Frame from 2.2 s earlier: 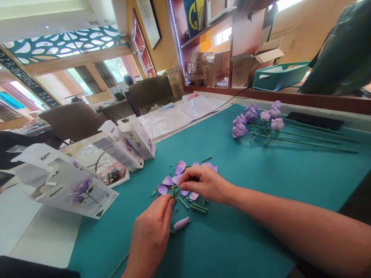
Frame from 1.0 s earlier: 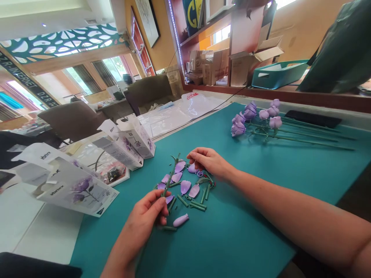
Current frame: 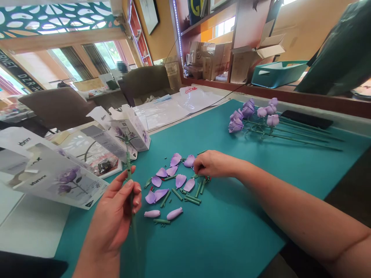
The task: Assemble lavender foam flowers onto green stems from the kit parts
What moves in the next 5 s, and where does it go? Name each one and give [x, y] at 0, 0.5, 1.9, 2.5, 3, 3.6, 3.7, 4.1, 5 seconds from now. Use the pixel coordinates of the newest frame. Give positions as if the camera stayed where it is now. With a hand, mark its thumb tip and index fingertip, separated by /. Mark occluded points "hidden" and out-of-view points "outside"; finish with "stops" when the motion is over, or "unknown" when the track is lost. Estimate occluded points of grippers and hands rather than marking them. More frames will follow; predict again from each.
long green stem with sepals: [131, 189] [135, 188] [129, 197] [127, 195] [147, 190] [159, 184] [159, 184] [161, 184] [156, 219]
tiny red piece: [152, 188] [152, 188] [152, 188] [162, 175] [172, 162] [168, 173] [167, 176] [167, 178] hidden
left hand: [139, 179]/[136, 169] [144, 181]/[139, 170] [132, 182]/[132, 170] [133, 182]/[131, 171] [155, 177]/[152, 169] [166, 179]/[162, 170] [166, 180]/[162, 170] [165, 183]/[166, 171] [35, 263]/outside
right hand: [201, 172]/[197, 177] [210, 171]/[206, 176] [165, 180]/[166, 182] [164, 181]/[162, 180] [176, 166]/[174, 164] [169, 181]/[171, 180] [169, 183]/[171, 182] [167, 184]/[173, 183] [157, 191]/[168, 188]

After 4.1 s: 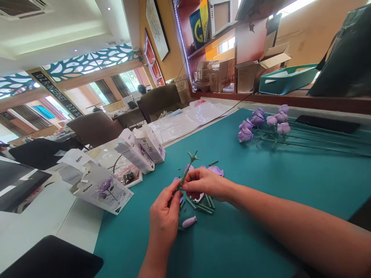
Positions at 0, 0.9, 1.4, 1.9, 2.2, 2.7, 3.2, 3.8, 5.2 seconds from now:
long green stem with sepals: [177, 192] [173, 222] [177, 220] [178, 219] [177, 218] [177, 220] [177, 218] [177, 221] [177, 223]
black smartphone: [55, 259] [55, 259] [59, 261] [57, 263] [67, 265] [69, 264] [71, 262] [72, 262] [74, 263]
left hand: [180, 191]/[180, 180] [93, 246]/[49, 245] [84, 241]/outside [76, 248]/outside outside outside outside/[54, 275] outside/[51, 277] outside/[62, 270]
right hand: [181, 191]/[186, 191] [174, 197]/[182, 195] [178, 196]/[186, 195] [177, 198]/[187, 196] [178, 197]/[187, 193] [178, 200]/[185, 197] [179, 199]/[185, 196] [178, 202]/[185, 199] [177, 203]/[186, 199]

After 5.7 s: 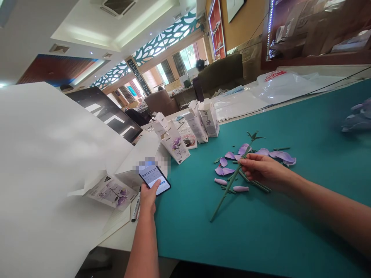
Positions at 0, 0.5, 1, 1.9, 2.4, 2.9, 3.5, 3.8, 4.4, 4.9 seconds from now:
long green stem with sepals: [234, 177] [233, 178] [234, 177] [234, 177] [234, 177] [234, 177] [234, 177] [235, 177] [239, 163] [239, 153]
black smartphone: [154, 178] [153, 177] [153, 177] [153, 177] [154, 178] [153, 178] [153, 178] [152, 177] [155, 169] [155, 169]
left hand: [153, 178]/[153, 176] [147, 174]/[148, 173] [147, 171]/[148, 171] [150, 174]/[151, 173] [152, 176]/[150, 174] [144, 178]/[148, 175] [141, 180]/[147, 177] [134, 180]/[137, 179] [246, 163]/[247, 155] [240, 153]/[241, 148]
right hand: [237, 162]/[243, 164] [237, 162]/[244, 164] [238, 162]/[244, 164] [238, 162]/[244, 165] [238, 163]/[245, 165] [238, 162]/[245, 164] [238, 163]/[245, 165] [238, 162]/[246, 164] [242, 156]/[249, 161] [244, 148]/[243, 156]

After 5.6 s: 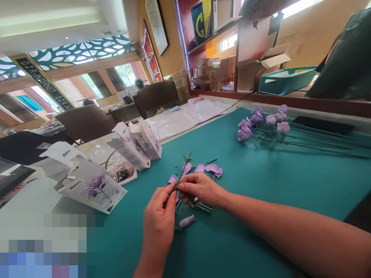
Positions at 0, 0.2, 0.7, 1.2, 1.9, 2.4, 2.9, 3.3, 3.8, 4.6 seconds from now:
long green stem with sepals: [173, 192] [167, 190] [165, 190] [166, 190] [163, 192] [165, 192] [172, 191] [172, 192] [171, 194] [171, 195]
small green leaf piece: hidden hidden hidden [202, 187] [183, 187] [176, 190] stops
left hand: [175, 192]/[178, 183] [170, 190]/[170, 183] [168, 188]/[166, 183] [169, 190]/[169, 184] [165, 192]/[168, 182] [167, 194]/[170, 181] [172, 195]/[175, 184] [173, 197]/[176, 184] [177, 197]/[176, 185] [177, 198]/[176, 187]
right hand: [175, 185]/[180, 193] [186, 164]/[188, 169] [214, 190]/[210, 192] [212, 191]/[210, 196] [181, 186]/[185, 185] [176, 189]/[180, 188] [177, 189]/[181, 189] [177, 189]/[182, 190] [176, 191]/[182, 192] [176, 191]/[181, 195]

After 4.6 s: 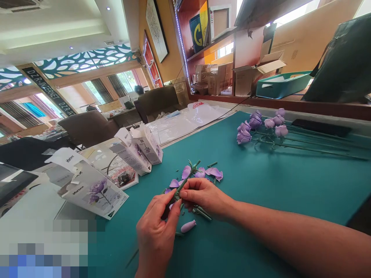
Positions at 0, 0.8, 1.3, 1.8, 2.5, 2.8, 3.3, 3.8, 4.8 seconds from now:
long green stem with sepals: [173, 199] [170, 201] [158, 201] [162, 197] [167, 197] [168, 197] [170, 198] [171, 198] [174, 196]
small green leaf piece: hidden hidden hidden [184, 202] [179, 191] stops
left hand: [178, 201]/[178, 191] [176, 201]/[176, 193] [166, 198]/[165, 191] [168, 200]/[168, 190] [172, 199]/[173, 191] [173, 199]/[173, 191] [174, 200]/[175, 191] stops
right hand: [177, 195]/[182, 199] [179, 192]/[182, 198] [196, 205]/[195, 205] [189, 203]/[186, 203] [181, 196]/[182, 189] [180, 197]/[182, 191] [180, 196]/[182, 190] [180, 196]/[184, 191] [181, 187]/[185, 189]

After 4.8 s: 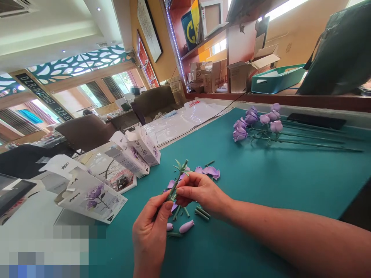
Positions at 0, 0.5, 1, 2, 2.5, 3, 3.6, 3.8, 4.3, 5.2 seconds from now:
long green stem with sepals: [169, 198] [172, 198] [169, 199] [155, 197] [156, 198] [161, 201] [162, 202] [161, 202] [162, 202] [163, 204]
small green leaf piece: hidden hidden hidden hidden [194, 193] [172, 196] stops
left hand: [171, 201]/[170, 194] [172, 202]/[174, 195] [175, 200]/[172, 192] [161, 198]/[159, 195] [161, 200]/[162, 196] [167, 201]/[170, 204] [166, 201]/[169, 200] [166, 201]/[168, 198] [167, 200]/[168, 197] [170, 202]/[174, 206]
right hand: [175, 190]/[180, 191] [174, 191]/[182, 192] [173, 191]/[179, 192] [216, 187]/[211, 189] [202, 195]/[199, 195] [174, 194]/[179, 192] [173, 192]/[180, 192] [173, 191]/[180, 192] [172, 192]/[177, 194] [173, 192]/[178, 196]

